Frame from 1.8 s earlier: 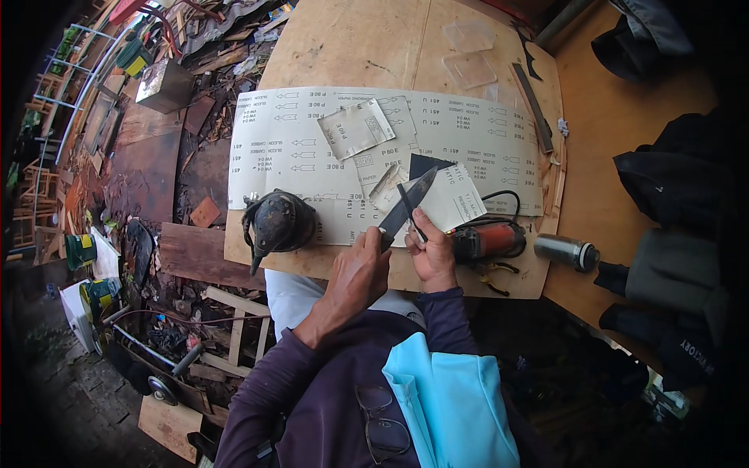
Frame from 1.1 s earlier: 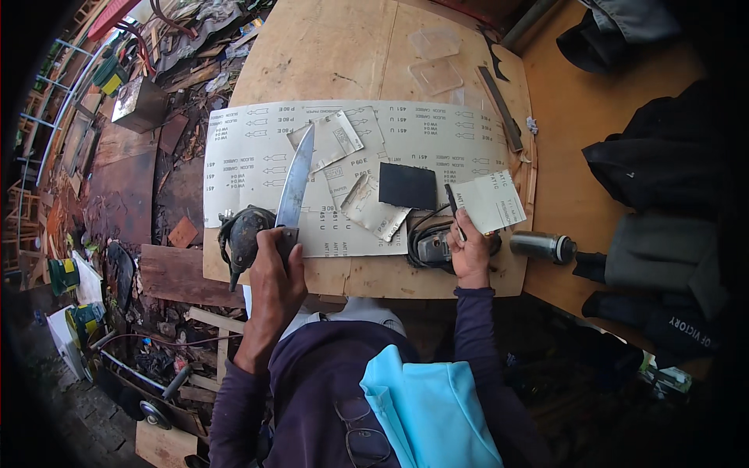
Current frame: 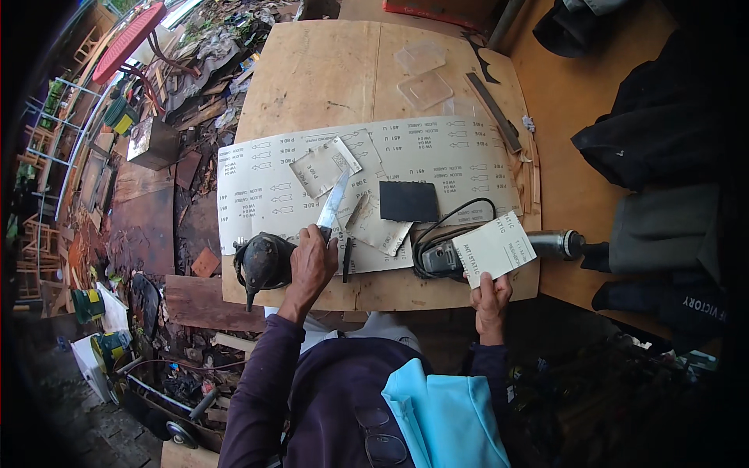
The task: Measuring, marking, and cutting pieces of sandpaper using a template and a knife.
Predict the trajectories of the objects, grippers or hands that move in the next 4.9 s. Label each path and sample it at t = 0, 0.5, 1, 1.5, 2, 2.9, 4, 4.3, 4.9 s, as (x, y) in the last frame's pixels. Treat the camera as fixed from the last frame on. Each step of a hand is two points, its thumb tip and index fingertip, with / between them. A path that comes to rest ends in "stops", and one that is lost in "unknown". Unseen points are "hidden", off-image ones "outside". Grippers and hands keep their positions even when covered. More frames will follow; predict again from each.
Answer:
large kitchen knife: (331, 211) (354, 207) (354, 207) (354, 207) (347, 224) (285, 162) stops
black palm sander: (264, 262) (264, 262) (264, 262) (264, 262) (264, 262) (264, 262) (271, 258) (267, 259) (247, 174)
sandpaper square printed Antistatic: (494, 248) (481, 265) (438, 250) (448, 247) (481, 163) (456, 157) (410, 242) (388, 208) (487, 183)
sandpaper template printed Resinbond Paper: (408, 201) (416, 202) (409, 197) (415, 254) (446, 168) (423, 162) (380, 245) (369, 227) (456, 203)
long sandpaper strip printed Antistatic: hidden hidden hidden hidden hidden hidden hidden (326, 235) (387, 269)
worn crumpled sandpaper piece: (378, 226) (378, 226) (378, 226) (378, 226) (378, 226) (383, 224) (352, 148) stops
left hand: (333, 244)/(317, 239) (387, 225)/(398, 201) (363, 205)/(368, 206) (381, 271)/(370, 258) (344, 266)/(334, 251) (360, 230)/(350, 206) (284, 276)/(264, 231) (285, 270)/(261, 228) (250, 190)/(224, 155)
right hand: (484, 271)/(481, 262) (480, 288)/(479, 277) (453, 269)/(445, 268) (438, 267)/(429, 268) (464, 185)/(461, 178) (440, 177)/(440, 172) (401, 259)/(402, 269) (411, 246)/(408, 238) (472, 223)/(473, 230)

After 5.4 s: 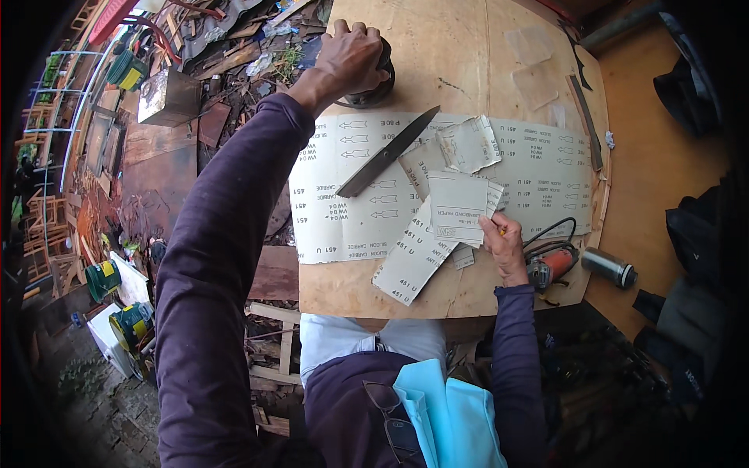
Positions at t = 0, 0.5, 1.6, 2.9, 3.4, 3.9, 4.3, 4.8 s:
black palm sander: (365, 70) (365, 86) stops
sandpaper square printed Antistatic: (491, 199) (495, 206) (492, 216) stops
sandpaper template printed Resinbond Paper: (459, 208) (453, 210) (409, 265) (402, 260) (410, 277) (415, 273) (415, 273) (406, 309)
long sandpaper strip printed Antistatic: (415, 252) (413, 266) (430, 208) (423, 220) (447, 260) (449, 264) (450, 267) (441, 263)
left hand: (378, 74)/(365, 39) (430, 203)/(420, 207) (389, 254)/(385, 245) (391, 279)/(395, 284) (381, 290)/(381, 287) (389, 296)/(378, 281) (389, 296)/(380, 281) (396, 282)/(377, 260)
right hand: (481, 218)/(474, 216) (480, 222)/(481, 223) (430, 256)/(431, 233) (440, 244)/(452, 233) (447, 273)/(446, 269) (448, 275)/(447, 271) (451, 275)/(447, 272) (442, 290)/(440, 285)

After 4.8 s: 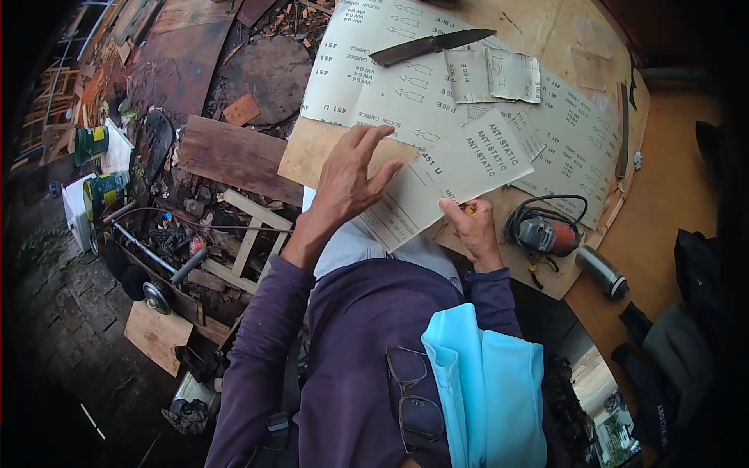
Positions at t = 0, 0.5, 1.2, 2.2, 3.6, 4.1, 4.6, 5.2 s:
sandpaper template printed Resinbond Paper: (396, 211) (426, 220) (436, 243) (470, 258) hidden hidden hidden hidden
long sandpaper strip printed Antistatic: (451, 172) (420, 139) (399, 150) (437, 217) (448, 170) (454, 171) (435, 169) (443, 166)
left hand: (399, 166)/(386, 135) (404, 172)/(400, 173) (407, 196)/(411, 190) (409, 249)/(440, 189) (407, 146)/(395, 164) (425, 129)/(417, 145) (400, 132)/(401, 134) (393, 150)/(394, 149)
right hand: (443, 202)/(441, 198) (446, 180)/(436, 178) (437, 190)/(428, 192) (452, 182)/(467, 205) (486, 174)/(473, 160) (507, 180)/(491, 183) (473, 187)/(470, 183) (490, 187)/(489, 188)

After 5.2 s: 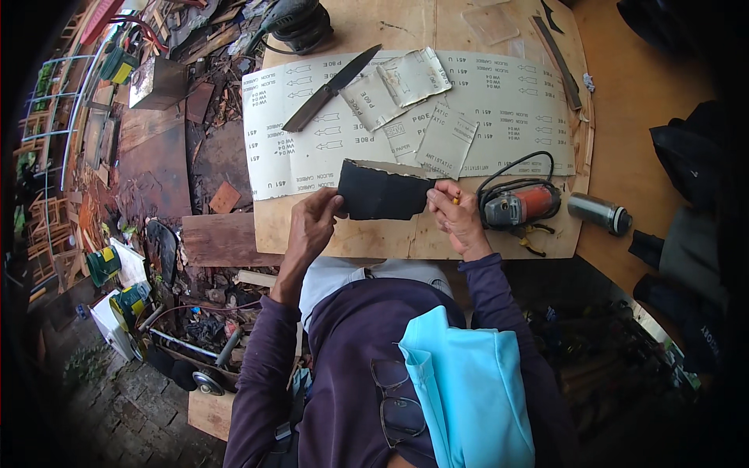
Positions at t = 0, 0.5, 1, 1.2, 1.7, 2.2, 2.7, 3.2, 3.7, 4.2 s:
long sandpaper strip printed Antistatic: (384, 192) (361, 198) (391, 210) (397, 210) (396, 214) (392, 217) (395, 212) (404, 209) (407, 211) (466, 151)
left hand: (335, 197)/(339, 195) (320, 215)/(330, 222) (363, 208)/(363, 214) (363, 208)/(361, 216) (357, 211)/(356, 217) (359, 197)/(354, 208) (357, 192)/(357, 203) (369, 212)/(367, 224) (361, 190)/(367, 204) (314, 112)/(308, 99)
right hand: (434, 190)/(435, 192) (419, 193)/(411, 196) (419, 204)/(415, 207) (424, 206)/(418, 204) (423, 209)/(419, 205) (417, 214)/(415, 211) (419, 209)/(418, 205) (429, 207)/(429, 203) (432, 210)/(429, 207) (486, 166)/(485, 162)

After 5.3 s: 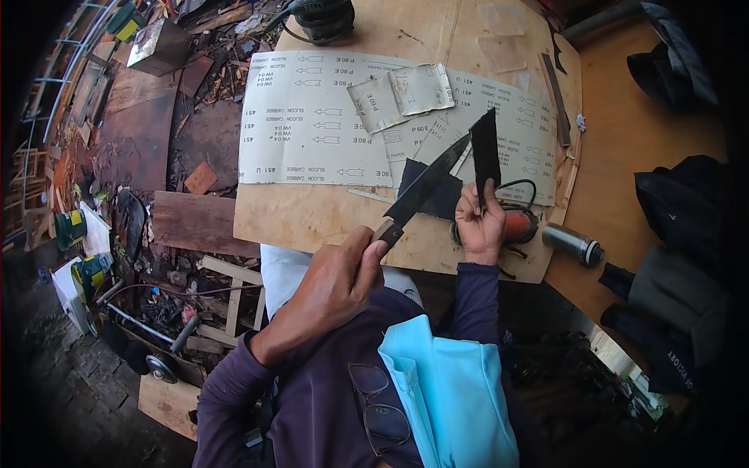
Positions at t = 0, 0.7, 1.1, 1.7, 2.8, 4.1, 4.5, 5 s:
large kitchen knife: (415, 197) (389, 200) (381, 200) (202, 164) (342, 159) stops
long sandpaper strip printed Antistatic: (486, 154) (437, 173) (422, 180) (489, 193) (421, 170) (400, 199) (421, 191) (422, 197)
left hand: (383, 245)/(371, 262) (373, 227)/(366, 246) (364, 228)/(368, 245) (227, 193)/(246, 197) (373, 196)/(358, 191) (373, 217)/(371, 222) (394, 282)/(385, 221) (400, 280)/(392, 259)
right hand: (493, 181)/(485, 183) (463, 186)/(470, 197) (448, 189)/(455, 197) (504, 200)/(503, 197) (436, 191)/(433, 193) (405, 259)/(407, 245) (426, 261)/(434, 249) (422, 276)/(433, 265)

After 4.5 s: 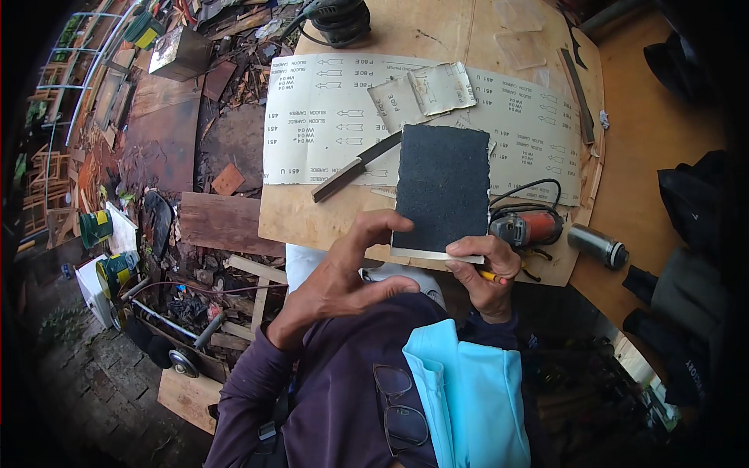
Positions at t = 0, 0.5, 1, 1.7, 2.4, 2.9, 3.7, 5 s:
long sandpaper strip printed Antistatic: (442, 191) (443, 197) (439, 188) (435, 219) (392, 227) (404, 225) (418, 227) (428, 239)
dark sandpaper rectangle: hidden hidden hidden hidden (462, 204) (470, 182) stops
left hand: (414, 282)/(406, 221) (420, 280)/(412, 259) (418, 263)/(410, 255) (401, 256)/(395, 247) (357, 223)/(358, 224) (364, 211)/(363, 206) (355, 218)/(380, 222) (398, 206)/(392, 221)
right hand: (447, 261)/(455, 250) (442, 277)/(453, 266) (445, 267)/(452, 258) (469, 201)/(469, 186) (496, 205)/(499, 209) (498, 212)/(474, 207) (455, 231)/(445, 224) (426, 187)/(428, 201)

